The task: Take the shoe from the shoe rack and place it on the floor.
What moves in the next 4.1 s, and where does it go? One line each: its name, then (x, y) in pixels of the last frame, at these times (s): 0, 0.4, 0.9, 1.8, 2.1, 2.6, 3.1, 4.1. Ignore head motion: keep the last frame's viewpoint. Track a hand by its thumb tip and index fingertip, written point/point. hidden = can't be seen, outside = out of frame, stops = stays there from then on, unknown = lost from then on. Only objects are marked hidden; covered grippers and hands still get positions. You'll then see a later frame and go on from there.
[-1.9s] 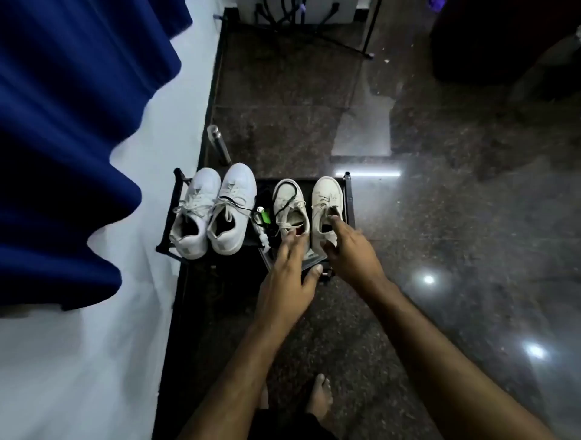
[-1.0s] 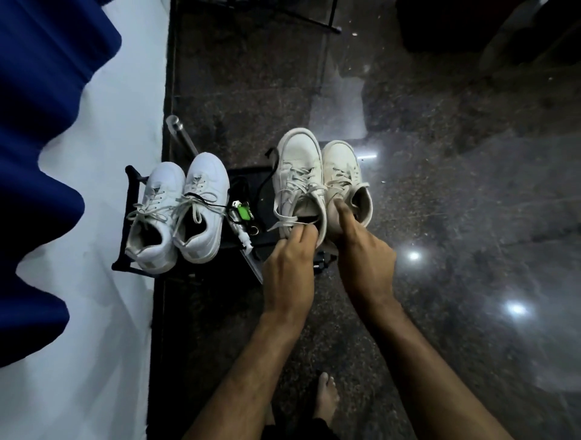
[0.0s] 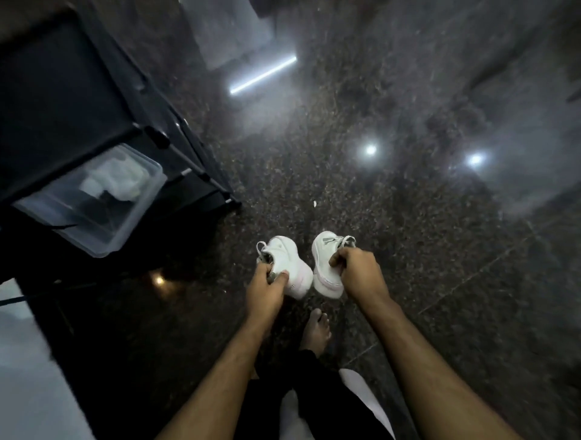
cream sneaker: (286, 266) (285, 227) (286, 226) (274, 225) stops
cream sneaker: (330, 262) (334, 223) (327, 217) stops
left hand: (286, 273)/(281, 275) (287, 258)/(284, 259) (292, 259)/(289, 253) (273, 262)/(272, 256) (264, 237)/(262, 227) outside outside outside
right hand: (347, 270)/(330, 264) (335, 254)/(329, 241) (310, 243)/(310, 237) (274, 255)/(280, 246) (278, 235)/(280, 220) (49, 239)/(64, 181) outside outside

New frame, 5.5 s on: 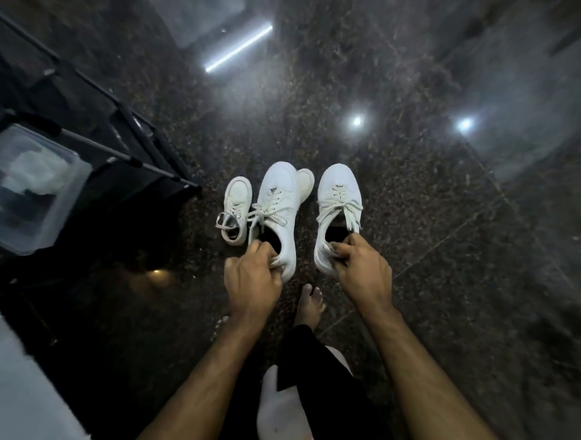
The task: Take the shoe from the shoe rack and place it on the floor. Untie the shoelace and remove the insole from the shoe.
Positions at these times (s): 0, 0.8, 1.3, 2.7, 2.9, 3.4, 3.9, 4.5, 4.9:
white sneaker: (276, 218) (323, 201) (325, 216) (308, 250) stops
white sneaker: (338, 216) (351, 210) (350, 213) (343, 227) (336, 229) (327, 233) stops
left hand: (279, 270)/(272, 265) (312, 250)/(308, 240) (323, 243)/(310, 241) (321, 261)/(320, 256) (316, 256)/(314, 254) (335, 257)/(327, 254) (332, 250)/(333, 234) (335, 252)/(333, 235) (335, 246)/(332, 233)
right hand: (331, 258)/(328, 243) (336, 250)/(335, 244) (331, 248)/(337, 246) (343, 237)/(348, 236) (333, 239)/(337, 235) (334, 242)/(336, 241) (361, 239)/(360, 240) (340, 242)/(341, 242) (346, 237)/(352, 230)

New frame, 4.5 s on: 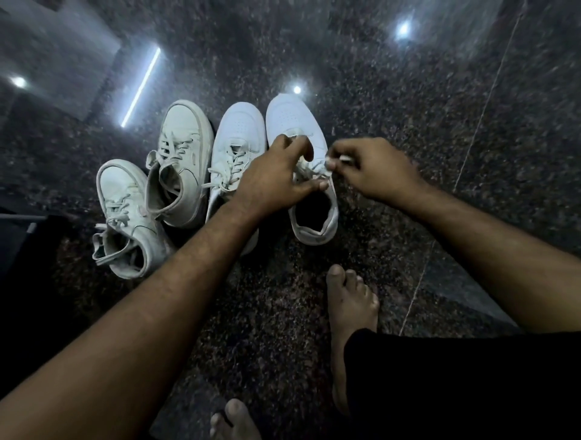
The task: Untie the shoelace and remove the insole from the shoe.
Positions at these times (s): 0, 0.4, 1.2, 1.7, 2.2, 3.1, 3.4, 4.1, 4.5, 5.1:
left hand: (328, 184)/(308, 158) (321, 175)/(303, 157) (256, 130)/(262, 133) (281, 138)/(273, 128) (301, 172)/(291, 190) (315, 155)/(306, 162) (256, 100)/(251, 105) (306, 181)/(300, 160) (284, 181)/(299, 158) (282, 134)/(255, 145)
right hand: (326, 160)/(328, 161) (332, 149)/(335, 131) (296, 170)/(303, 165) (318, 139)/(322, 107) (302, 178)/(302, 174) (358, 138)/(363, 116) (309, 155)/(315, 142) (314, 177)/(314, 166) (321, 176)/(311, 161) (301, 174)/(325, 172)

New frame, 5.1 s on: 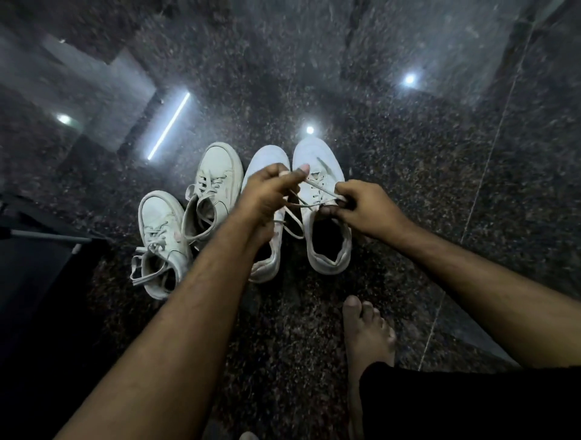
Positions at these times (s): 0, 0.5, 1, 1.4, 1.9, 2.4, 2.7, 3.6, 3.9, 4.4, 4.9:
left hand: (310, 175)/(287, 183) (248, 111)/(248, 108) (287, 168)/(267, 165) (333, 228)/(308, 200) (300, 215)/(303, 211) (320, 244)/(303, 248) (309, 261)/(318, 263) (316, 254)/(319, 259) (316, 252)/(313, 253) (320, 252)/(313, 240) (346, 245)/(319, 235)
right hand: (323, 209)/(345, 207) (384, 127)/(377, 140) (331, 216)/(344, 203) (372, 188)/(378, 175) (353, 230)/(342, 223) (335, 244)/(333, 243) (321, 252)/(320, 247) (323, 242)/(332, 237) (320, 237)/(330, 236) (334, 226)/(336, 236) (333, 208)/(333, 219)

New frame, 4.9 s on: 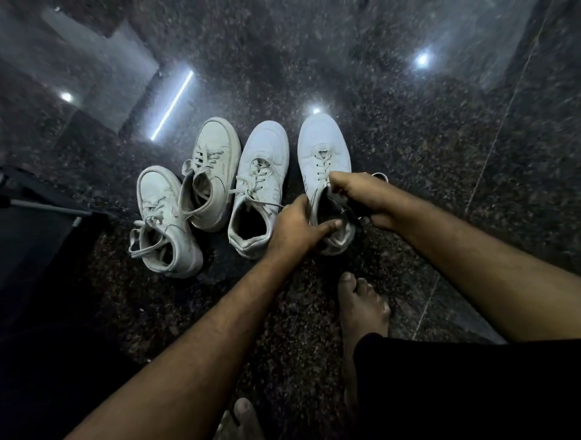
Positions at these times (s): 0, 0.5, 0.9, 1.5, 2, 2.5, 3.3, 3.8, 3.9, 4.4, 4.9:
white sneaker: (259, 187) (259, 187) (259, 187) (259, 187) (259, 187) (259, 187) (256, 172) (262, 197) (263, 199) (261, 206) (261, 206)
white sneaker: (325, 181) (330, 176) (333, 163) (315, 184) (318, 155) (316, 157) (307, 159) stops
black insole: (342, 207) (345, 197) (349, 187) (399, 98) (391, 143) (379, 161) (365, 159) stops
left hand: (342, 222)/(317, 213) (328, 213)/(313, 193) (311, 185)/(314, 170) (298, 190)/(298, 193) (340, 163)/(337, 144) (336, 170)/(336, 152) (259, 174)/(251, 161) (282, 205)/(262, 192) (286, 196)/(269, 190) (255, 190)/(261, 188) (273, 186)/(266, 191)
right hand: (330, 185)/(330, 196) (343, 196)/(337, 190) (339, 184)/(329, 185) (469, 27)/(450, 28) (394, 166)/(377, 153) (358, 224)/(360, 209) (286, 187)/(286, 169) (300, 192)/(298, 184) (299, 189)/(297, 180) (276, 199)/(270, 193) (271, 204)/(277, 207)

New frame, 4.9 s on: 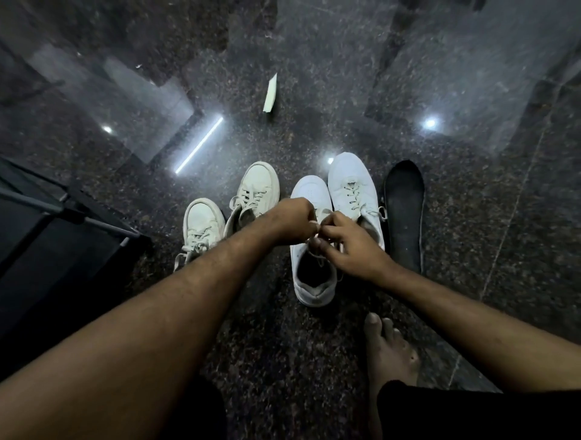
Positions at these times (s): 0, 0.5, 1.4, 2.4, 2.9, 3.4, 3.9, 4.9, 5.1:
left hand: (316, 226)/(309, 230) (309, 212)/(306, 208) (316, 229)/(311, 227) (317, 246)/(308, 233) (318, 241)/(310, 237) (319, 237)/(308, 236) (324, 246)/(309, 243) (311, 253)/(304, 250) (310, 256)/(307, 250)
right hand: (314, 242)/(319, 246) (346, 192)/(351, 208) (324, 219)/(329, 220) (325, 245)/(322, 233) (320, 236)/(328, 244) (323, 237)/(317, 235) (328, 241)/(320, 239) (317, 252)/(314, 244) (318, 257)/(316, 250)

